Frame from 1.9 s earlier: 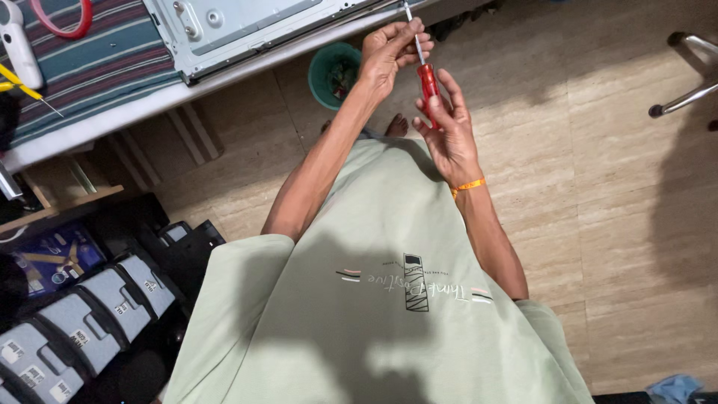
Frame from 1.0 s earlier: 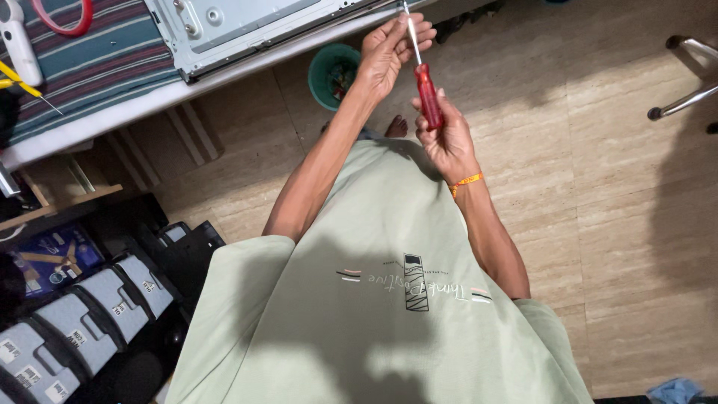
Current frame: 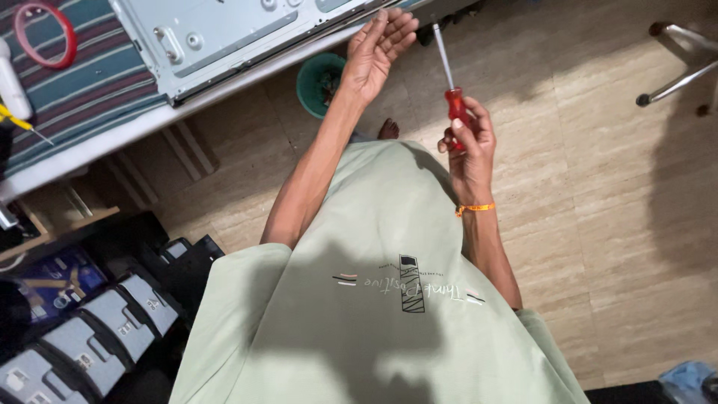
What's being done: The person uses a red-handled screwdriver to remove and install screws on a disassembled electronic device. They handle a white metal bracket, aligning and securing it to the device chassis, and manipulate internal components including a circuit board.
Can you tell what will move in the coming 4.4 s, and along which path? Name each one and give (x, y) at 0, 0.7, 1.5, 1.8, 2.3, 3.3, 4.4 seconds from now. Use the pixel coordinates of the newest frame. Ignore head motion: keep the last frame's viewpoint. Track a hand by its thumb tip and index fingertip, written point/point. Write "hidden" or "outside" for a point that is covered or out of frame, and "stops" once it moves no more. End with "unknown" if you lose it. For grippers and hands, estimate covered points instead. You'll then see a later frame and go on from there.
red-handled screwdriver: (452, 90) (538, 25) (540, 16) (538, 16) (549, 12) (543, 11) (535, 30)
right hand: (453, 120)/(463, 98) (526, 57)/(534, 42) (533, 43)/(524, 35) (537, 37)/(520, 34) (551, 39)/(535, 28) (549, 48)/(534, 37) (544, 67)/(549, 50)

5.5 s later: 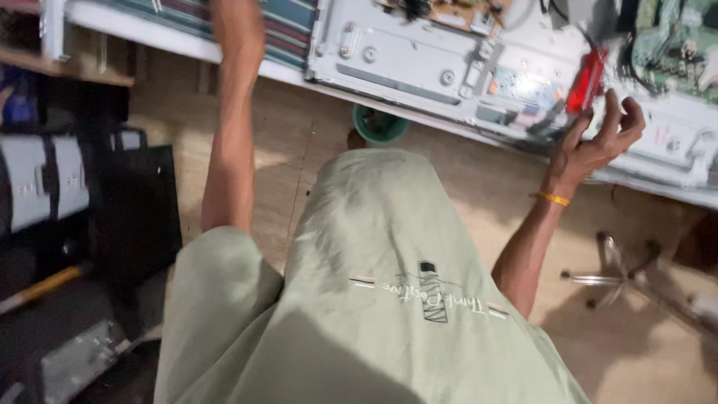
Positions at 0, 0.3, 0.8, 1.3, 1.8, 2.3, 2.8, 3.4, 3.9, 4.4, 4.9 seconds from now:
long white metal bracket: (518, 127) (518, 127) (511, 133) (504, 130) (507, 130) (514, 97) (520, 99) (514, 106) stops
left hand: outside (347, 101)/(337, 61) (386, 114)/(396, 95) (382, 109)/(388, 94) (386, 98)/(382, 92) (403, 51)/(399, 45) (394, 52)/(397, 34) (475, 134)/(482, 121) (396, 108)/(397, 100) (441, 131)/(448, 118) (439, 127)/(446, 119)
right hand: (589, 122)/(610, 99) (575, 172)/(609, 165) (566, 165)/(577, 158) (562, 163)/(573, 154) (573, 156)/(578, 150) (603, 124)/(609, 120) (608, 130)/(626, 114) (503, 138)/(516, 126) (523, 153)/(532, 140) (514, 149)/(519, 140) (513, 146)/(517, 138)

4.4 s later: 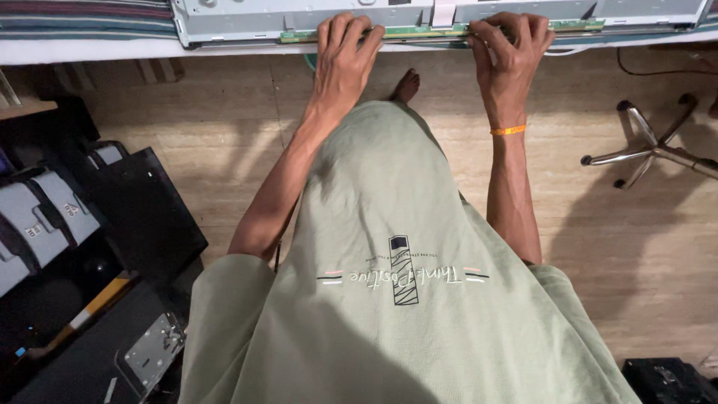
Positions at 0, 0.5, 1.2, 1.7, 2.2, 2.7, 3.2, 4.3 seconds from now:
left hand: (379, 46)/(381, 27) (374, 42)/(376, 30) (376, 41)/(377, 26) (372, 46)/(375, 30) (340, 44)/(314, 27) (311, 46)/(280, 30) (302, 44)/(283, 28) (292, 47)/(285, 41)
right hand: (472, 40)/(474, 27) (468, 36)/(468, 25) (472, 36)/(475, 26) (568, 32)/(601, 22) (580, 18)/(611, 5) (583, 23)/(616, 9) (569, 24)/(604, 8) (467, 42)/(475, 35)

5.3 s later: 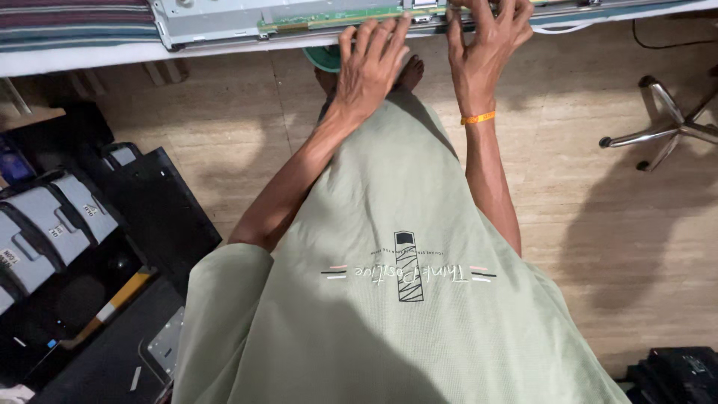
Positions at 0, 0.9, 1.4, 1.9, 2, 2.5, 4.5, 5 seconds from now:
long green circuit board strip: (417, 13) (404, 3) outside (392, 11) (392, 13) (397, 14) (446, 3) (446, 3)
left hand: (402, 48)/(404, 16) (412, 30)/(412, 0) (397, 32)/(399, 3) (397, 44)/(397, 15) (396, 45)/(396, 16) (403, 47)/(403, 17) unknown
right hand: (454, 19)/(458, 1) (439, 21)/outside (424, 4)/outside outside outside (566, 4)/outside outside outside

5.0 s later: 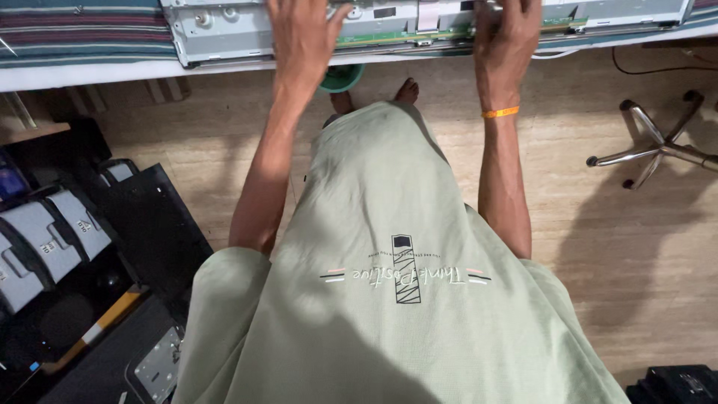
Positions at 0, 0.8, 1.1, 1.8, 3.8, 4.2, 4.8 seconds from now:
long white metal bracket: (421, 2) (425, 34) (424, 38) (422, 40) (448, 32) (444, 33) (424, 42)
right hand: (486, 9)/outside (523, 42)/(533, 25) (522, 41)/(527, 27) (486, 49)/(506, 12) (442, 59)/(479, 3) (443, 64)/(475, 5) (506, 68)/(537, 48)

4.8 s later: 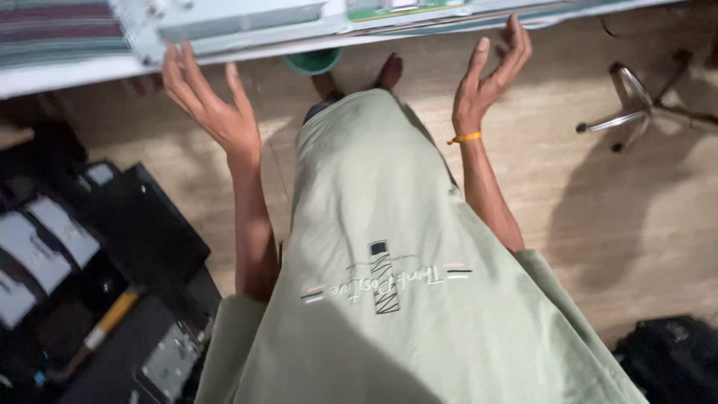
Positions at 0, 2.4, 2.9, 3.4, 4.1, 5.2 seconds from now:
long white metal bracket: (398, 18) outside (431, 1) (385, 8) outside (406, 18)
right hand: (485, 40)/(515, 15) outside outside (189, 36)/(173, 25) (202, 68)/(185, 55) unknown

